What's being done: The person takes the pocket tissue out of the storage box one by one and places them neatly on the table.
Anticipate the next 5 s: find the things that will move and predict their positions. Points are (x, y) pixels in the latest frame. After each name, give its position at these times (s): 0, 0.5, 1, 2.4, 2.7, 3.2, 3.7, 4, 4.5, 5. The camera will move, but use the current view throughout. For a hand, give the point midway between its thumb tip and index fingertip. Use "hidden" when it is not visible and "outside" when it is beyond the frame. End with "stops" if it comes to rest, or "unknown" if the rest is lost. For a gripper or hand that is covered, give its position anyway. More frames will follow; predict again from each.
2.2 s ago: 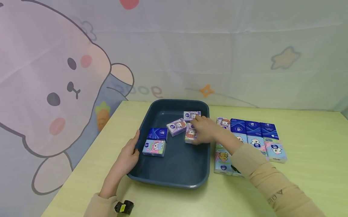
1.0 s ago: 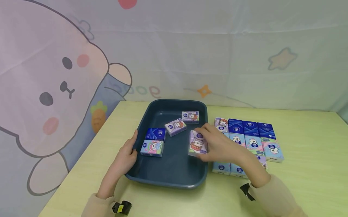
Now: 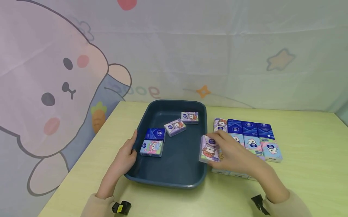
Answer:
purple cartoon tissue pack: (210, 149) (221, 153) (229, 156) (259, 164) (262, 164) (272, 165) (279, 166) (280, 168) (277, 169) (276, 169)
right hand: (204, 146) (214, 150) (221, 153) (250, 161) (253, 162) (261, 164) (269, 163) (272, 164) (268, 165) (267, 164)

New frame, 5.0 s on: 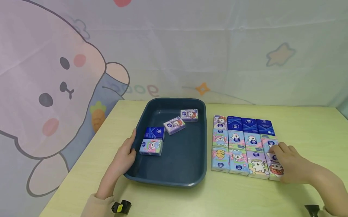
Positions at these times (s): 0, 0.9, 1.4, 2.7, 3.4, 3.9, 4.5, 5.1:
right hand: (268, 162) (265, 162) (260, 161) (241, 146) (214, 128) (192, 131) (183, 128) (176, 126)

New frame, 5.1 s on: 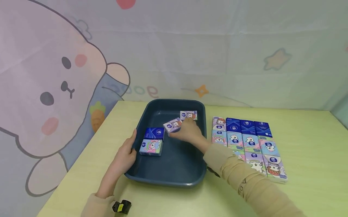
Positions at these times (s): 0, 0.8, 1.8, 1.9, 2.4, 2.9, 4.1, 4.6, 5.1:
purple cartoon tissue pack: (173, 126) (174, 125) (176, 130) (177, 131) (176, 137) (180, 141) (189, 151) (197, 155) (204, 159)
right hand: (176, 127) (172, 126) (176, 135) (177, 136) (178, 140) (181, 142) (190, 150) (197, 153) (204, 157)

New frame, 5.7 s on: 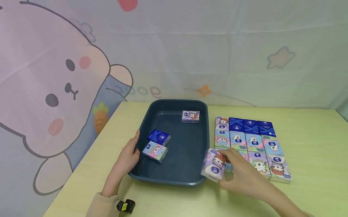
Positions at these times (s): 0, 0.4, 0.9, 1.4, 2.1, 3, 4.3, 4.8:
purple cartoon tissue pack: (214, 165) (219, 169) (223, 176) (224, 179) (223, 181) stops
right hand: (213, 162) (218, 165) (222, 172) (222, 175) (223, 176) (222, 176) (220, 178) (219, 178)

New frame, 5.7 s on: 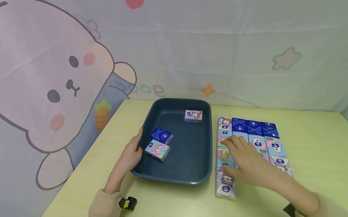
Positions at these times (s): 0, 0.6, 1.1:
right hand: (217, 151) (211, 130) (197, 120)

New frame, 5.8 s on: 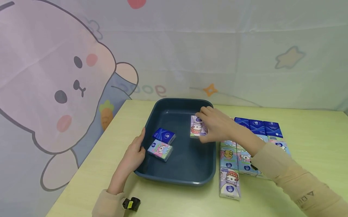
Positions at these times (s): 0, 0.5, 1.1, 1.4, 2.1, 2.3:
purple cartoon tissue pack: hidden (201, 133) (207, 142) (210, 147) (218, 157) (223, 162)

